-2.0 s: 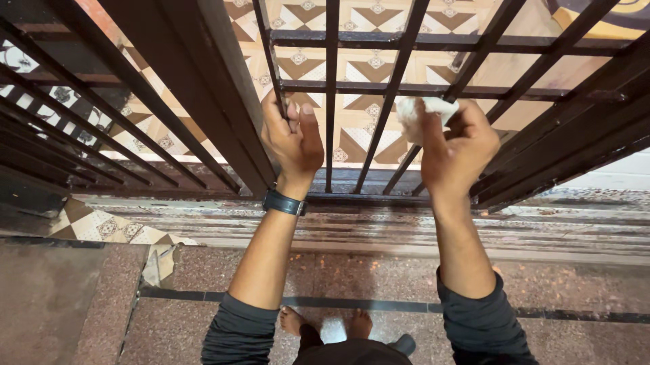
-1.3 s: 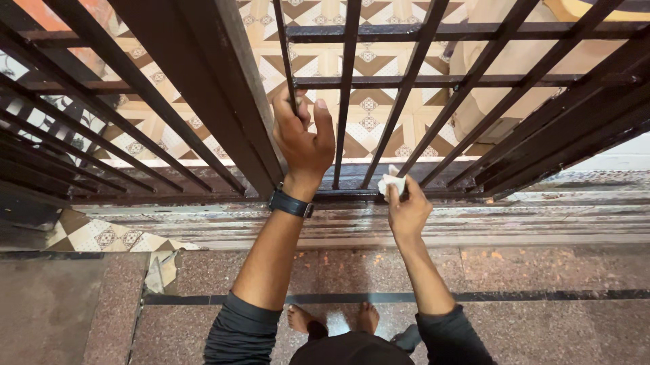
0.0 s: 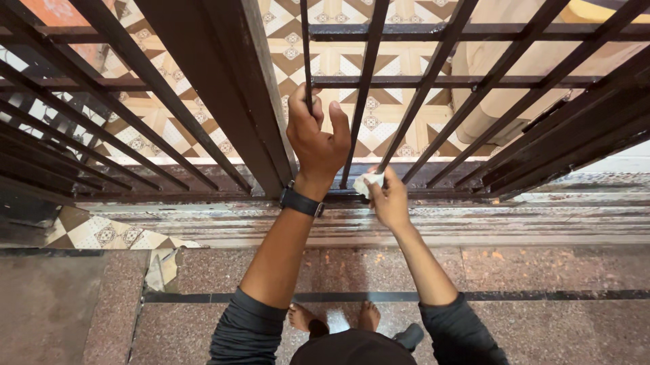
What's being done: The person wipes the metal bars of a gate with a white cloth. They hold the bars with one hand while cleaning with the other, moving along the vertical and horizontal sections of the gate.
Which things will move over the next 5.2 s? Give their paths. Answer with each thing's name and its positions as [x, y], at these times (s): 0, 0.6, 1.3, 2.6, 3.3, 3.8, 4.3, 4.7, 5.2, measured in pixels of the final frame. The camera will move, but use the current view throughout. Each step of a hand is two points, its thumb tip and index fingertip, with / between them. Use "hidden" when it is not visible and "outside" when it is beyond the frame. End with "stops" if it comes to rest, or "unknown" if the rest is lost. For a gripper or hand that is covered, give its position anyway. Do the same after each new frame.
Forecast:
white cloth: [368, 182] [367, 183] [418, 187] [500, 134] [500, 100] [433, 170] [426, 177] [537, 168] [547, 98]
left hand: [334, 102]/[314, 83] [335, 102]/[314, 84] [331, 100]/[311, 84] [322, 96]/[301, 78] [317, 93]/[296, 77] [318, 94]/[298, 75] [316, 95]/[296, 77] [317, 106]/[279, 89] [357, 92]/[357, 101]
right hand: [366, 180]/[368, 172] [367, 184]/[365, 173] [417, 197]/[427, 178] [502, 133]/[512, 117] [506, 103]/[513, 95] [433, 173]/[438, 159] [423, 180]/[433, 172] [522, 174]/[538, 159] [554, 90]/[546, 97]

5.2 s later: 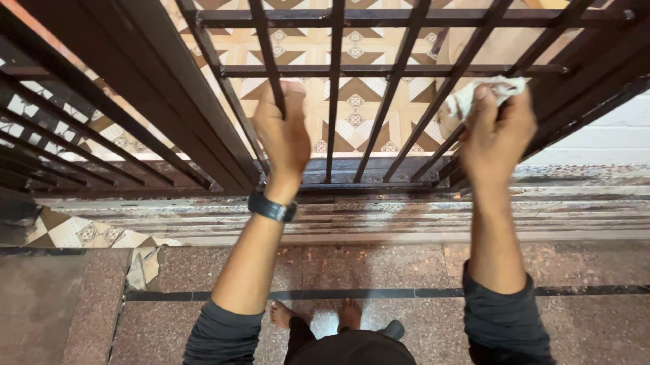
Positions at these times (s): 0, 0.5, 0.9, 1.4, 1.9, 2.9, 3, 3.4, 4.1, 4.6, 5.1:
white cloth: [479, 93] [421, 152] [408, 170] [461, 105] [408, 168] [417, 173] [435, 176] [508, 119] [510, 97] [486, 115] [432, 173]
left hand: [298, 88]/[302, 97] [293, 90]/[283, 98] stops
right hand: [485, 85]/[480, 92] [424, 148]/[426, 146] [405, 171]/[412, 165] [457, 105]/[467, 96] [405, 170]/[414, 161] [412, 179]/[417, 170] [427, 177]/[431, 170] [493, 117]/[506, 106] [518, 94]/[515, 79] [490, 120]/[490, 109] [437, 177]/[439, 160]

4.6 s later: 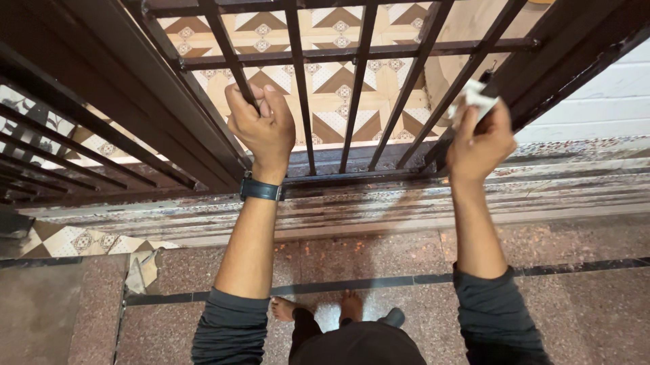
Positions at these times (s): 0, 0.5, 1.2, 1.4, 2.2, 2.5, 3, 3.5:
white cloth: [473, 101] [423, 163] [546, 19] [538, 43] [506, 78] [589, 3] outside [552, 8]
right hand: [477, 106]/[477, 95] [428, 167]/[430, 149] [557, 17]/[548, 3] [556, 35]/[553, 17] [528, 76]/[526, 53] outside outside [550, 4]/outside

